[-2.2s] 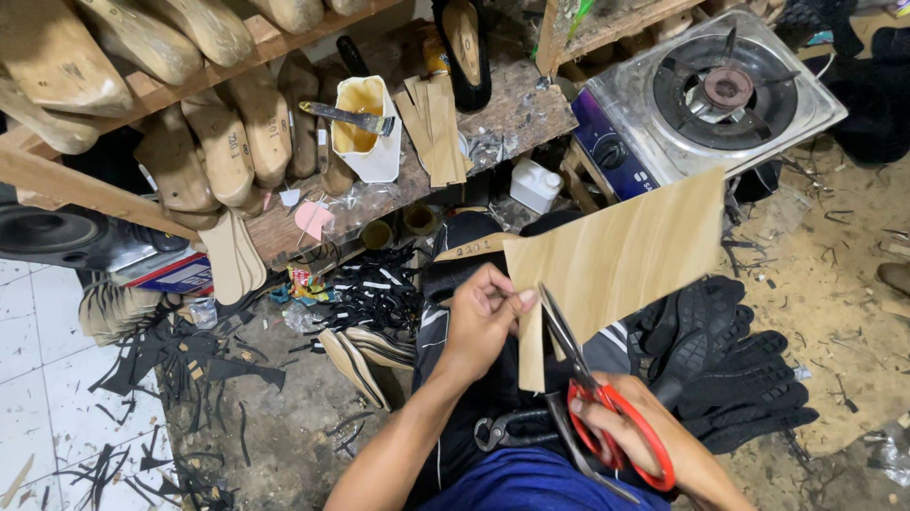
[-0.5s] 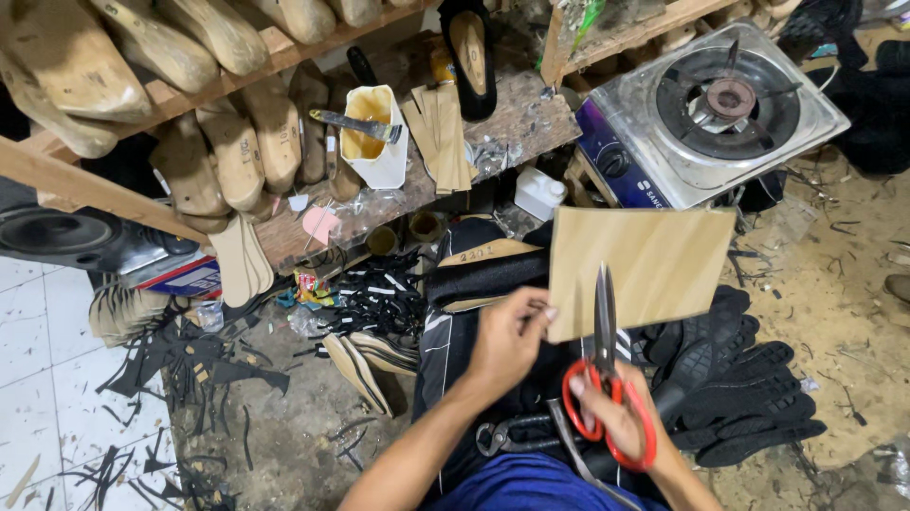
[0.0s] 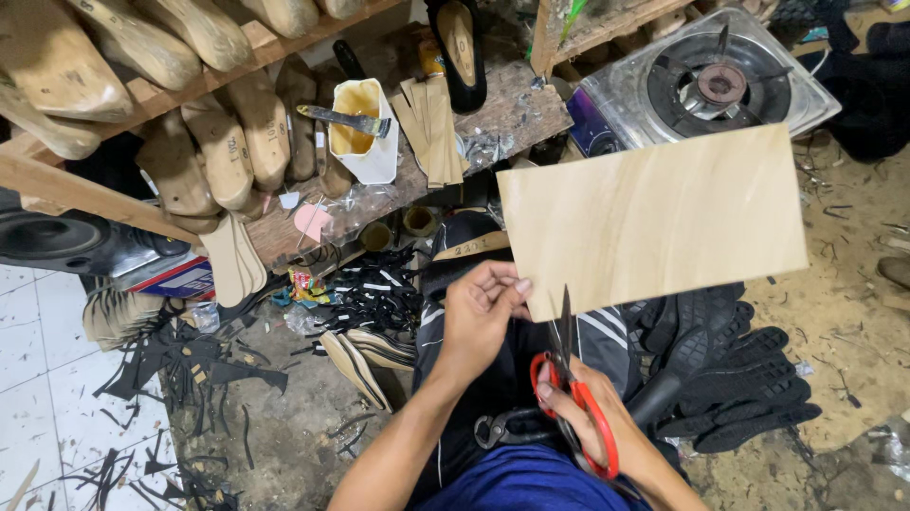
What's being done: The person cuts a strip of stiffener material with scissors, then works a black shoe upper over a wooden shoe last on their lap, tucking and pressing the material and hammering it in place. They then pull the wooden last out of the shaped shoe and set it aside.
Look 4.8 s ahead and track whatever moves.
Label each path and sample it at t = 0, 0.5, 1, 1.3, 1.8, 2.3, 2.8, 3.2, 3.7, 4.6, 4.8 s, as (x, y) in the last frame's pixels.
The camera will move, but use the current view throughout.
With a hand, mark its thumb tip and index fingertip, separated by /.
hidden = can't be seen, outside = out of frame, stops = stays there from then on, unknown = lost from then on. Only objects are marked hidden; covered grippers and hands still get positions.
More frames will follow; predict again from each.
red-handled scissors: (566, 369) (560, 368) (558, 369) (565, 361) (557, 340) (571, 317) (620, 281) (563, 117) (518, 98) stops
tan stiffener sheet: (654, 220) (617, 242) (622, 263) (632, 270) (633, 276) (643, 285) (594, 272) (476, 262) (435, 232) (729, 14) (683, 3)
tan stiffener strip: hidden hidden (524, 306) (541, 333) (520, 323) (413, 160) stops
black shoe upper on wooden last: (472, 257) (472, 257) (472, 257) (472, 257) (472, 257) (472, 257) (472, 257) (472, 257) (472, 257) (501, 246) (500, 246)
left hand: (527, 283)/(529, 276) (525, 300)/(526, 295) (518, 284)/(511, 276) (536, 315)/(526, 313) (514, 306)/(510, 296) (492, 254)/(485, 271) (509, 309)/(506, 304) (365, 326)/(375, 318) (341, 326)/(348, 313) (450, 314)/(432, 276) (453, 313)/(435, 274)
right hand: (546, 387)/(552, 389) (540, 373)/(545, 395) (539, 376)/(550, 398) (555, 365)/(551, 372) (540, 343)/(539, 362) (546, 327)/(554, 348) (594, 302)/(603, 324) (562, 138)/(575, 133) (537, 93)/(531, 108) (758, 60)/(754, 29) (714, 32)/(687, 23)

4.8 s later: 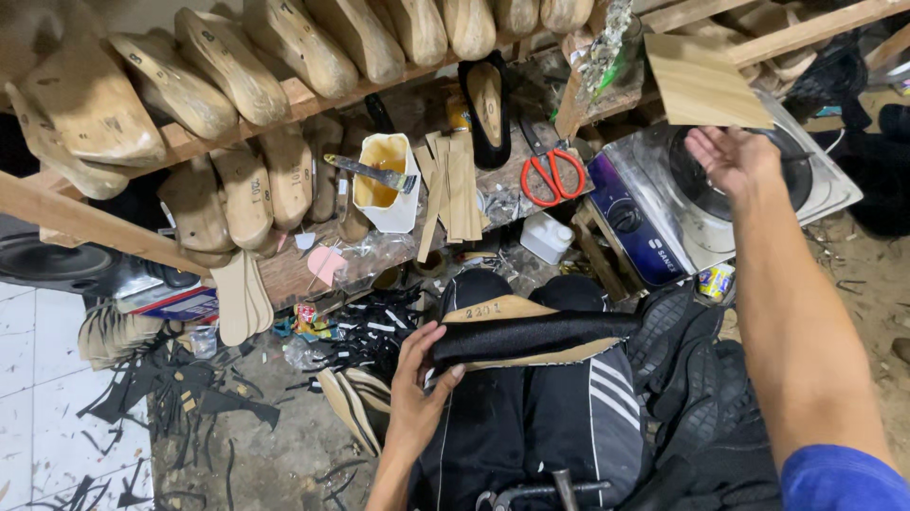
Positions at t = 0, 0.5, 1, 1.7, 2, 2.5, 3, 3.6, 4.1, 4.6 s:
tan stiffener sheet: (707, 82) (702, 61) (697, 69) (707, 44) (688, 40) (668, 78) stops
tan stiffener strip: (432, 216) (432, 216) (432, 216) (432, 216) (432, 216) (432, 216) (435, 210) (530, 291) (555, 281) (534, 302)
black shoe upper on wooden last: (526, 334) (518, 327) (521, 320) (519, 318) (517, 314) (522, 314) (510, 340) (499, 350) (522, 311) (523, 307)
left hand: (461, 371)/(444, 329) (460, 374)/(441, 336) (461, 378)/(442, 341) (466, 381)/(446, 341) (464, 379)/(444, 341) (470, 341)/(457, 310) (434, 249)/(423, 243) (466, 349)/(455, 316) (471, 294)/(464, 273) (477, 295)/(464, 275)
right hand: (735, 110)/(709, 99) (765, 81)/(759, 88) (687, 115)/(723, 105) (703, 76)/(742, 70) (686, 77)/(703, 63) (589, 236)/(578, 224) (583, 329)/(581, 317) (559, 278)/(570, 268) (598, 274)/(612, 260) (566, 292)/(584, 276)

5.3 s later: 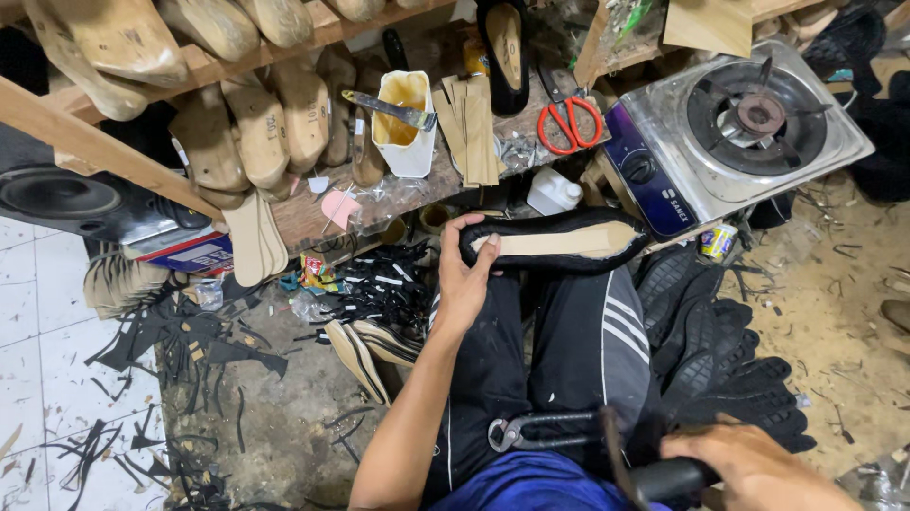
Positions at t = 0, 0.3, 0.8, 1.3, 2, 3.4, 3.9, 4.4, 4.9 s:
tan stiffener strip: (549, 243) (547, 260) (539, 282) hidden hidden hidden hidden hidden hidden
black shoe upper on wooden last: (555, 241) (553, 250) (551, 255) (567, 251) (507, 371) (509, 389) stops
black-handled hammer: (668, 478) (647, 482) (593, 446) stops
left hand: (497, 236)/(483, 216) (505, 274)/(500, 257) (509, 292)/(500, 278) (532, 261)/(566, 213) (498, 332)/(452, 288) (403, 266)/(399, 263) (403, 262)/(399, 253) (401, 274)/(398, 266) (382, 311)/(336, 310)
right hand: (709, 495)/(667, 443) (670, 501)/(634, 463) (581, 286)/(579, 271) (546, 135)/(560, 85) (507, 447)/(523, 343) (573, 361)/(572, 323) (574, 360)/(564, 334) (576, 351)/(566, 331) (561, 338)/(550, 321)

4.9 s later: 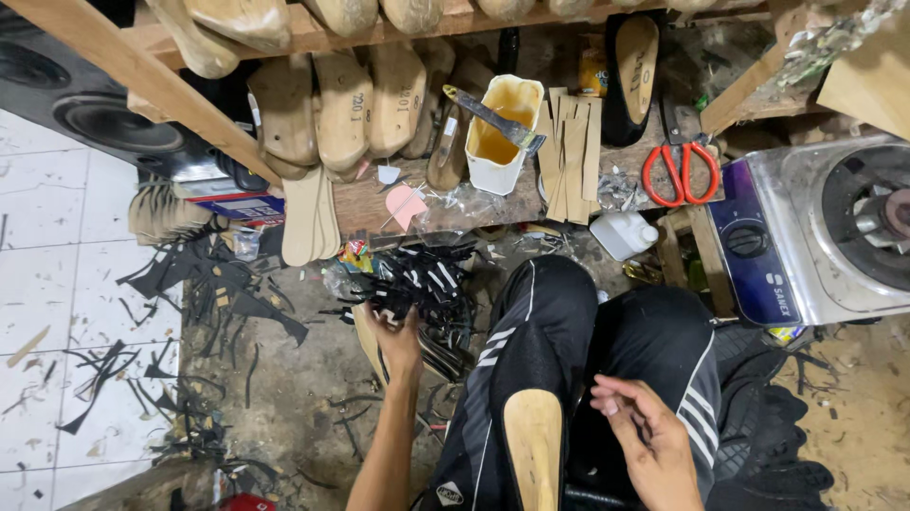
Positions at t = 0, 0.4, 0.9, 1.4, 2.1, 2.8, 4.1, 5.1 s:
black shoe upper on wooden last: (532, 419) (532, 419) (532, 419) (532, 419) (532, 419) (533, 452) (539, 455) (540, 455)
black ruffled decorative strap: (387, 309) (506, 350) (566, 348) (549, 356) (534, 378) (543, 394) (552, 400) (551, 401)
left hand: (414, 310)/(368, 296) (484, 369)/(437, 305) (521, 336)/(531, 316) (503, 348)/(516, 345) (494, 372)/(489, 375) (498, 387)/(495, 383) (508, 391)/(506, 390) (505, 392)/(499, 390)
right hand: (606, 405)/(597, 382) (557, 399)/(551, 346) (636, 367)/(615, 352) (599, 365)/(590, 358) (576, 381)/(575, 388) (585, 401)/(589, 403) (596, 408)/(598, 409) (598, 405)/(604, 407)

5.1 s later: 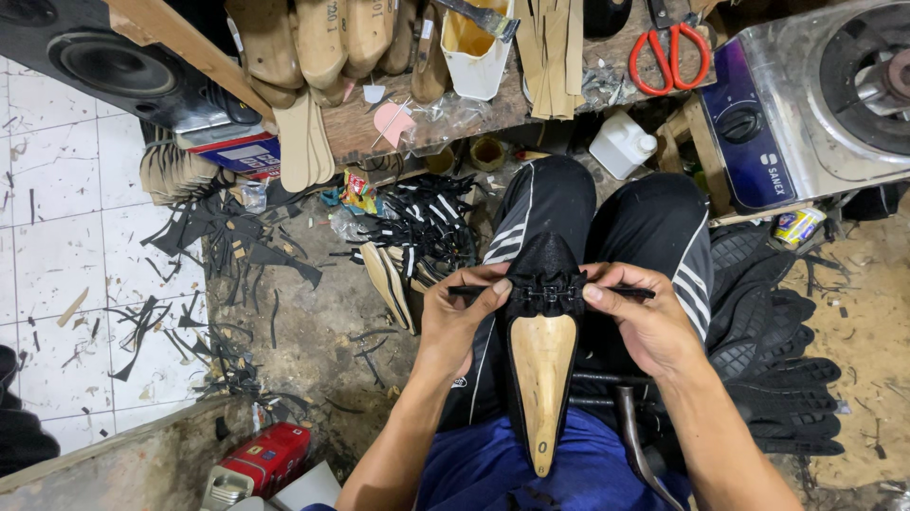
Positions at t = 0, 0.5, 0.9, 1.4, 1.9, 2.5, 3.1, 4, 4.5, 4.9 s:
black shoe upper on wooden last: (543, 355) (543, 358) (543, 358) (540, 357) (516, 363) (515, 375) (525, 380) (583, 360) (592, 370) (601, 391)
black ruffled decorative strap: (546, 294) (545, 300) (546, 298) (542, 298) (515, 318) (510, 341) (517, 352) (587, 309) (600, 350) (622, 404)
left hand: (502, 289)/(496, 288) (492, 284)/(483, 299) (491, 284)/(482, 297) (489, 282)/(485, 298) (482, 281)/(491, 298) (522, 305)/(540, 301) (535, 312)/(550, 306) (544, 294)/(548, 297) (566, 333)/(564, 331) (600, 384)/(613, 316)
right hand: (591, 294)/(597, 295) (601, 291)/(602, 293) (603, 287)/(602, 290) (601, 293)/(603, 296) (582, 325)/(578, 330) (552, 361)/(559, 321) (569, 373)/(509, 304) (612, 233)/(591, 258) (625, 257)/(607, 294) (658, 304)/(638, 349)

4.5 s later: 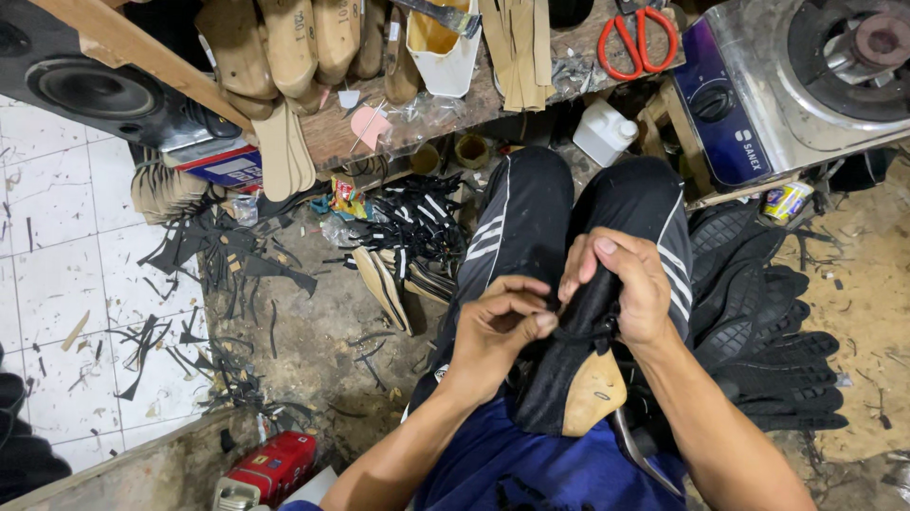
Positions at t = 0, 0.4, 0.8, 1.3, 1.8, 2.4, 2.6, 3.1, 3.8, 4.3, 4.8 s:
tan stiffener strip: hidden hidden hidden hidden hidden hidden hidden (520, 14) (561, 98) (676, 130) (634, 182)
black shoe upper on wooden last: (576, 355) (586, 375) (629, 322) (576, 190) (582, 196) (578, 205) (571, 228) (561, 230) (561, 230) (564, 234) (558, 228)
black-handled hammer: (640, 447) (640, 447) (640, 447) (636, 445) outside (714, 313) (675, 405) (653, 406) stops
black ruffled decorative strap: (586, 335) (610, 387) (629, 326) (630, 200) (638, 205) (637, 208) (629, 228) (626, 234) stops
left hand: (552, 321)/(549, 319) (587, 369)/(598, 301) (622, 396)/(597, 281) (569, 231)/(611, 147) (568, 218)/(608, 154) (584, 227)/(610, 160) (607, 251)/(592, 196) (539, 61)/(528, 35) (582, 132)/(585, 123) (475, 232)/(472, 199) (499, 246)/(496, 209)
right hand: (602, 242)/(587, 279) (633, 284)/(618, 331) (725, 241)/(669, 266) (665, 448)/(637, 408) (824, 409)/(835, 352) (666, 316)/(662, 301) (667, 398)/(663, 381) (682, 345)/(673, 340) (608, 138)/(607, 125) (722, 182)/(725, 173) (702, 211)/(709, 198)

